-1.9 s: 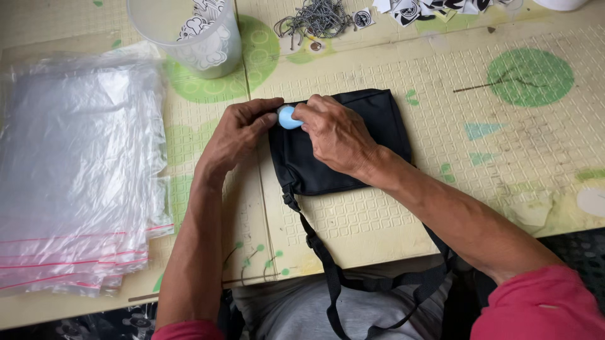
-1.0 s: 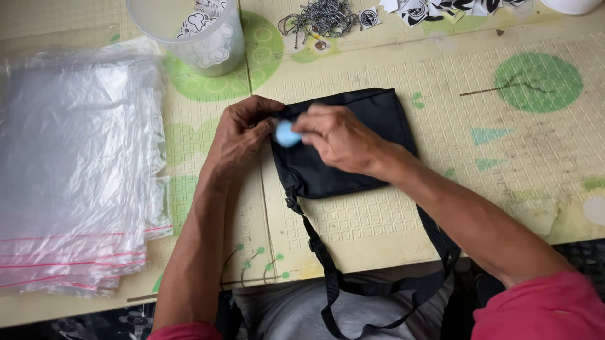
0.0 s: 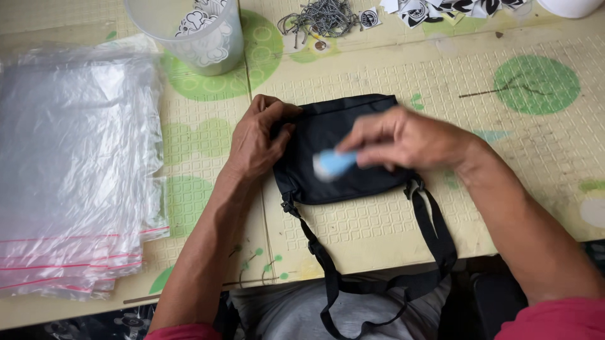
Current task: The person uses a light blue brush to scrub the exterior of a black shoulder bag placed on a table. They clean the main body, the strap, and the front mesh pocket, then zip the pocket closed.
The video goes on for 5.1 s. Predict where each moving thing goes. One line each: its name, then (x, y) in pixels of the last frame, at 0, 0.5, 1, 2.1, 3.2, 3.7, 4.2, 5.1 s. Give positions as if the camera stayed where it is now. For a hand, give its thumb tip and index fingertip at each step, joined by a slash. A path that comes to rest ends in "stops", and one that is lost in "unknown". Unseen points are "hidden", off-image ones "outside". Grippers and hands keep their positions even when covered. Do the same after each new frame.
light blue brush: (342, 161) (376, 94) (392, 188) (401, 148) (350, 166) (376, 105) (375, 144) (403, 161)
left hand: (291, 128)/(299, 111) (321, 160)/(308, 111) (320, 162)/(306, 110) (299, 117)/(305, 107) (266, 91)/(279, 89) (294, 116)/(289, 109) (293, 113)/(291, 108) (323, 181)/(327, 180)
right hand: (358, 161)/(339, 158) (383, 101)/(374, 82) (406, 180)/(388, 192) (407, 151)/(390, 142) (364, 175)/(343, 164) (387, 119)/(378, 112) (384, 151)/(371, 131) (414, 180)/(409, 151)

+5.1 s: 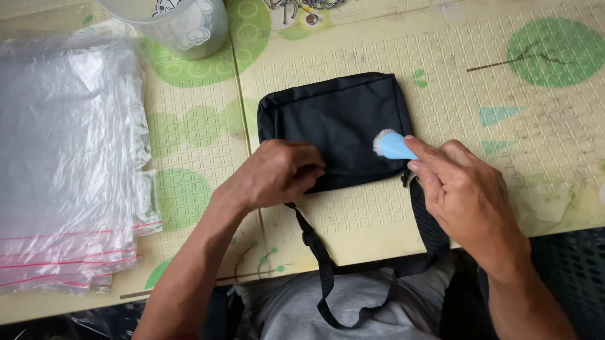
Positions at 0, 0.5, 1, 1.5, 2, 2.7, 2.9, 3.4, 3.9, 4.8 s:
light blue brush: (401, 148) (342, 177) (424, 170) (384, 147) (302, 194) (287, 207) (284, 216) (289, 205) (297, 196) (274, 253)
black shoulder bag: (335, 132) (336, 126) (340, 128) (348, 124) (348, 124) (343, 128) (344, 130) (346, 129) (347, 133) (346, 135)
left hand: (315, 173)/(320, 171) (315, 157)/(311, 164) (324, 157)/(321, 163) (293, 191)/(301, 175) (272, 191)/(290, 175) (258, 205)/(282, 172) (265, 200)/(282, 171) (270, 199)/(283, 171) (268, 198)/(281, 171) (277, 193)/(275, 171)
right hand: (413, 168)/(407, 137) (371, 198)/(353, 169) (450, 198)/(439, 170) (407, 168)/(394, 140) (328, 211)/(306, 190) (308, 224)/(289, 199) (308, 226)/(281, 209) (312, 219)/(292, 202) (321, 211)/(300, 191) (297, 255)/(271, 245)

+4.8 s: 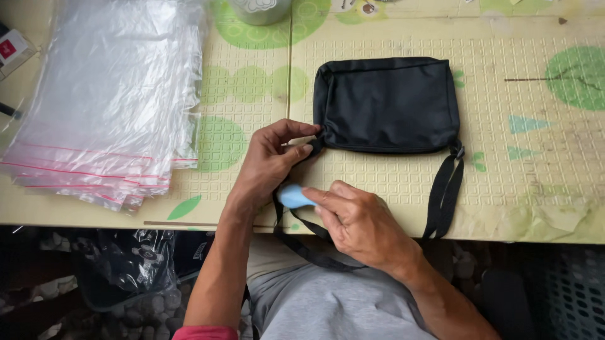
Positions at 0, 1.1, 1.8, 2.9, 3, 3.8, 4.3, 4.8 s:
light blue brush: (301, 197) (325, 194) (321, 202) (348, 131) (338, 135) (351, 157) (337, 174) (337, 188)
left hand: (312, 148)/(314, 128) (309, 198)/(314, 164) (303, 185)/(312, 165) (329, 150)/(328, 141) (330, 154)/(330, 146) (329, 168)/(329, 159) (311, 169)/(324, 159) (323, 149)/(324, 146)
right hand: (322, 202)/(299, 190) (346, 205)/(326, 188) (343, 206)/(322, 193) (368, 145)/(350, 129) (354, 151)/(337, 134) (371, 164)/(351, 150) (357, 184)/(338, 168) (355, 199)/(342, 179)

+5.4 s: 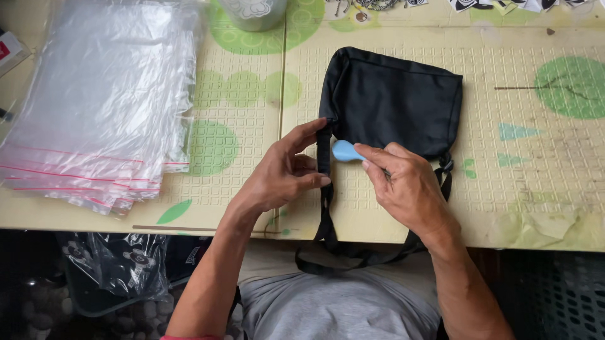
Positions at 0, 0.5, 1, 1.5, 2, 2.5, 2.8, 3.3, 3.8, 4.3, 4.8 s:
light blue brush: (354, 153) (350, 176) (334, 178) (328, 249) (483, 165) (492, 177) (432, 182) (451, 189) (463, 189) (454, 198) (444, 177)
black shoulder bag: (392, 106) (392, 102) (390, 102) (391, 102) (359, 122) stops
left hand: (323, 183)/(321, 122) (318, 183)/(326, 134) (315, 175)/(331, 155) (316, 174)/(328, 153) (314, 175)/(282, 153) (415, 166)/(421, 169) (429, 163)/(423, 172) (435, 163)/(423, 172) (407, 174)/(435, 157) (400, 173)/(426, 155) (405, 172)/(422, 156)
right hand: (367, 160)/(352, 149) (368, 181)/(348, 169) (350, 192)/(340, 166) (344, 251)/(328, 240) (491, 180)/(490, 157) (503, 195)/(503, 169) (449, 202)/(440, 178) (469, 207)/(458, 180) (486, 208)/(470, 184) (478, 216)/(460, 191) (414, 204)/(447, 200)

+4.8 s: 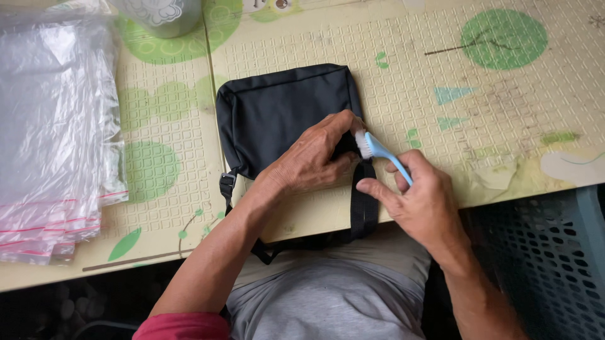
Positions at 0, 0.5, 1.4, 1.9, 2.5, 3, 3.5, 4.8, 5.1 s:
light blue brush: (385, 154) (390, 146) (386, 139) (387, 140) (385, 164) (383, 161) (382, 165) (393, 168) (379, 182)
left hand: (345, 157)/(357, 138) (367, 166)/(359, 139) (356, 160)/(363, 143) (357, 174)/(354, 146) (360, 171)/(354, 146) (366, 173)/(363, 154) (369, 170)/(361, 153) (360, 159)/(370, 152) (367, 157)/(372, 153)
right hand: (362, 187)/(393, 177) (373, 173)/(393, 171) (379, 159)/(384, 158) (405, 146)/(385, 131) (398, 166)/(387, 158) (397, 167)/(393, 154) (395, 170)/(393, 158) (401, 179)/(398, 161) (388, 193)/(385, 175)

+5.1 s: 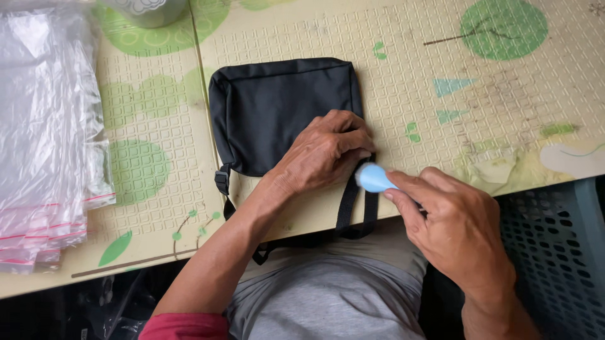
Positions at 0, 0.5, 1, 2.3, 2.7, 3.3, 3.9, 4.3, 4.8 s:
light blue brush: (380, 180) (371, 175) (368, 181) (372, 149) (361, 79) (232, 86) (224, 71) (253, 59) (257, 56)
black shoulder bag: (285, 113) (285, 113) (287, 113) (283, 122) (279, 123) (272, 130) (270, 128) (282, 124) (287, 122)
left hand: (367, 154)/(372, 149) (371, 151)/(366, 149) (376, 148)/(362, 150) (331, 169)/(312, 147) (323, 173)/(311, 154) (320, 184)/(307, 145) (317, 183)/(305, 144) (230, 95)/(206, 83) (220, 89)/(210, 91)
right hand: (390, 192)/(386, 173) (379, 187)/(376, 166) (377, 197)/(376, 175) (383, 155)/(372, 134) (367, 86)/(360, 67) (240, 88)/(221, 75) (227, 78)/(216, 62) (259, 69)/(261, 64) (261, 63)/(264, 60)

